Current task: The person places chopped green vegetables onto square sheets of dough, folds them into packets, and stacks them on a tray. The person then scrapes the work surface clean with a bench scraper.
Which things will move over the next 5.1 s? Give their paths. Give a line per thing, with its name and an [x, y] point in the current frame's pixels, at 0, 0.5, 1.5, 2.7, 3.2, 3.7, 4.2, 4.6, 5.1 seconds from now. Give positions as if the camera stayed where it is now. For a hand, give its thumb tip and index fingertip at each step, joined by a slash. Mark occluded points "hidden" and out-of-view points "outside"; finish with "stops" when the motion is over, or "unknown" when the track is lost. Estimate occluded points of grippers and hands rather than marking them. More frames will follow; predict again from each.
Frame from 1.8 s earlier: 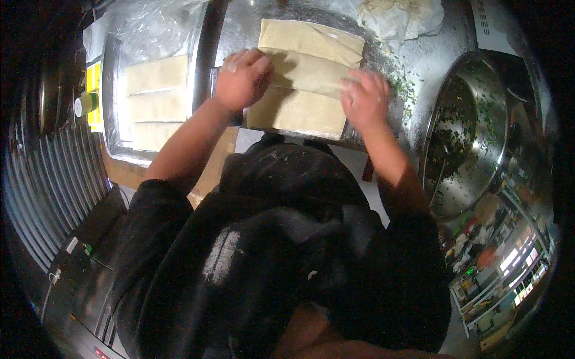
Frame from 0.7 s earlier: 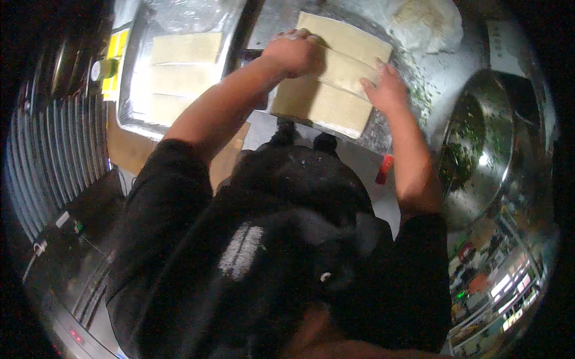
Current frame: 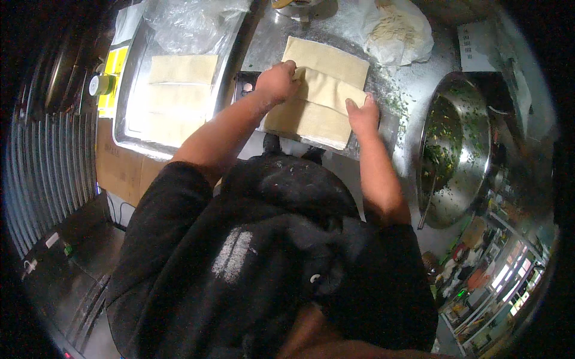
folded dough packet: [328, 92] [308, 126] [258, 102] [209, 47] [208, 35] [205, 35] [204, 36] [203, 39] [192, 38]
square dough sheet: [313, 121] [313, 121] [313, 121] [313, 121] [313, 121] [313, 121] [313, 121] [313, 121] [316, 88]
clear plastic sheet: [190, 25] [190, 25] [190, 25] [200, 12] [210, 3] [199, 0] stops
left hand: [299, 84]/[291, 74] [276, 114]/[285, 112] [223, 102]/[224, 102] [183, 30]/[174, 15] outside [183, 43]/[187, 29] [185, 37]/[184, 31] [200, 51]/[200, 39] [279, 128]/[284, 114]
right hand: [349, 100]/[358, 95] [356, 131]/[334, 119] [281, 102]/[280, 93] [228, 45]/[239, 32] [334, 125]/[340, 124] [338, 143]/[342, 133] [343, 168]/[349, 159] [334, 146]/[340, 137] [329, 137]/[332, 134]

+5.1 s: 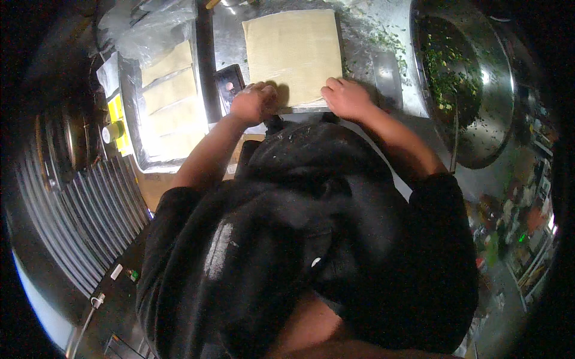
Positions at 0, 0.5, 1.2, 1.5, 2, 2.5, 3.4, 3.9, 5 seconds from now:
square dough sheet: [293, 57] [294, 58] [295, 55] [295, 45] [287, 24] outside [298, 54] stops
long metal ladle: [456, 126] [456, 126] [456, 126] [456, 126] [456, 126] [456, 126] [456, 126] [461, 104] [457, 105]
left hand: [274, 107]/[274, 92] [268, 103]/[268, 98] [276, 95]/[272, 85] [265, 54]/[259, 51] [242, 18]/[240, 17] outside [273, 101]/[270, 93] [296, 102]/[292, 93] [292, 103]/[289, 93]
right hand: [327, 98]/[329, 95] [327, 97]/[327, 91] [325, 93]/[331, 86] [329, 64]/[335, 56] [326, 9]/[330, 7] outside [373, 96]/[375, 86] [457, 117]/[462, 109] [460, 129]/[461, 116]

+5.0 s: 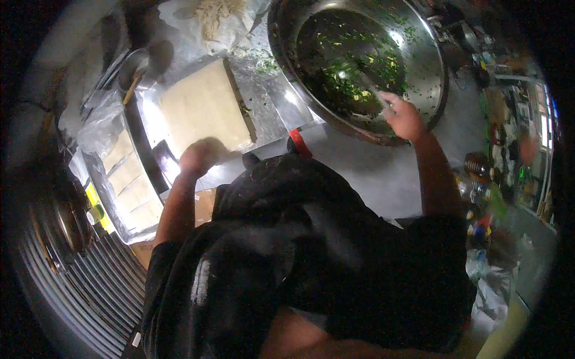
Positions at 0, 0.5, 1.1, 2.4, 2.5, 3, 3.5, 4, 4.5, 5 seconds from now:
long metal ladle: [370, 87] [352, 102] [350, 100] [264, 104] [241, 117] [217, 122] [238, 113] [222, 131] [260, 110] [348, 60]
portion of chopped green vegetables: hidden [332, 80] [315, 73] [232, 78] [212, 94] [197, 111] [210, 115] [200, 118] stops
left hand: [218, 155]/[215, 147] [218, 153]/[210, 147] [221, 151]/[217, 142] [206, 136]/[192, 128] [206, 132]/[183, 118] [206, 125]/[179, 112] [208, 130]/[185, 111] [201, 135]/[177, 121] [203, 140]/[177, 125] [198, 144]/[178, 127]
right hand: [385, 109]/[381, 95] [366, 121]/[366, 115] [373, 111]/[361, 104] [299, 115]/[293, 104] [269, 126]/[264, 116] [244, 139]/[234, 119] [267, 144]/[260, 121] [243, 144]/[241, 128] [295, 139]/[282, 112] [355, 75]/[354, 58]

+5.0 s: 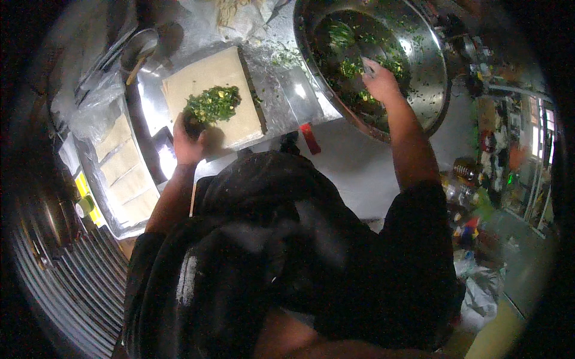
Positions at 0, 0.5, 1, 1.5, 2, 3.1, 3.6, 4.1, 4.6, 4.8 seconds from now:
long metal ladle: [361, 61] [393, 96] [365, 109] [371, 96] [309, 93] [253, 104] [229, 125] [223, 100] [246, 98] [229, 117]
left hand: [202, 133]/[182, 114] [202, 130]/[183, 113] [200, 126]/[183, 111] [200, 126]/[186, 110] [205, 122]/[183, 110] [205, 124]/[182, 108] [204, 121]/[182, 105] [202, 129]/[179, 113] [201, 139]/[192, 131] [206, 149]/[200, 143]
right hand: [366, 76]/[366, 59] [405, 128]/[402, 109] [383, 127]/[376, 116] [396, 117]/[386, 105] [339, 118]/[327, 102] [277, 135]/[271, 115] [247, 138]/[242, 124] [254, 122]/[237, 105] [276, 127]/[262, 108] [264, 140]/[251, 123]

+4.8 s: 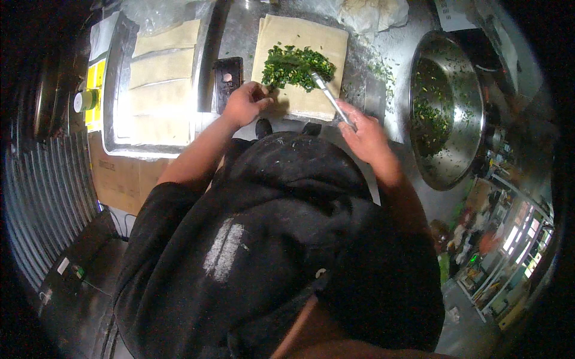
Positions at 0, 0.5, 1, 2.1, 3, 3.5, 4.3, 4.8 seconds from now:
long metal ladle: [323, 88] [345, 107] [345, 103] [431, 142] [391, 103] [344, 96] [425, 146] [432, 136]
portion of chopped green vegetables: [297, 68] [300, 68] [300, 67] [301, 68] [301, 68] [301, 68] [319, 52] [319, 52]
left hand: [269, 103]/[263, 94] [281, 105]/[275, 94] [282, 104]/[281, 93] [281, 108]/[279, 92] [283, 110]/[281, 92] [285, 108]/[282, 93] [270, 99]/[267, 90] [258, 87]/[260, 79]
right hand: [344, 126]/[340, 104] [356, 134]/[354, 116] [355, 121]/[350, 109] [426, 150]/[428, 150] [394, 144]/[393, 121] [349, 124]/[353, 103] [423, 155]/[429, 146] [326, 112]/[329, 100]

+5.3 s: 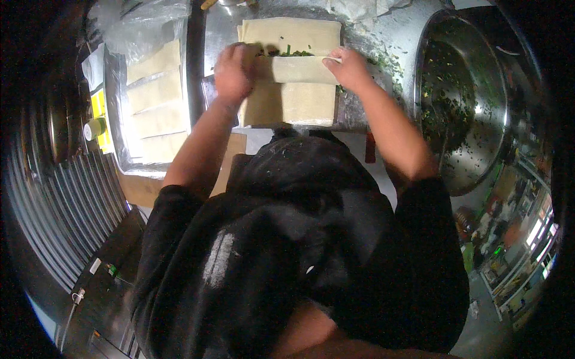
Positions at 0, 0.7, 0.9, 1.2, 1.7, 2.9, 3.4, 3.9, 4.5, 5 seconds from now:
left hand: [259, 65]/[257, 48] [293, 107]/[289, 75] [295, 98]/[290, 65] [289, 84]/[283, 49] [282, 79]/[277, 43] unknown
right hand: [324, 61]/[330, 57] [304, 114]/[300, 85] [301, 105]/[299, 73] [298, 82]/[297, 42] [303, 79]/[296, 41] [296, 93]/[300, 59] [311, 53]/[318, 27] [321, 26]/[320, 18] [320, 83]/[321, 74] [296, 105]/[295, 73]

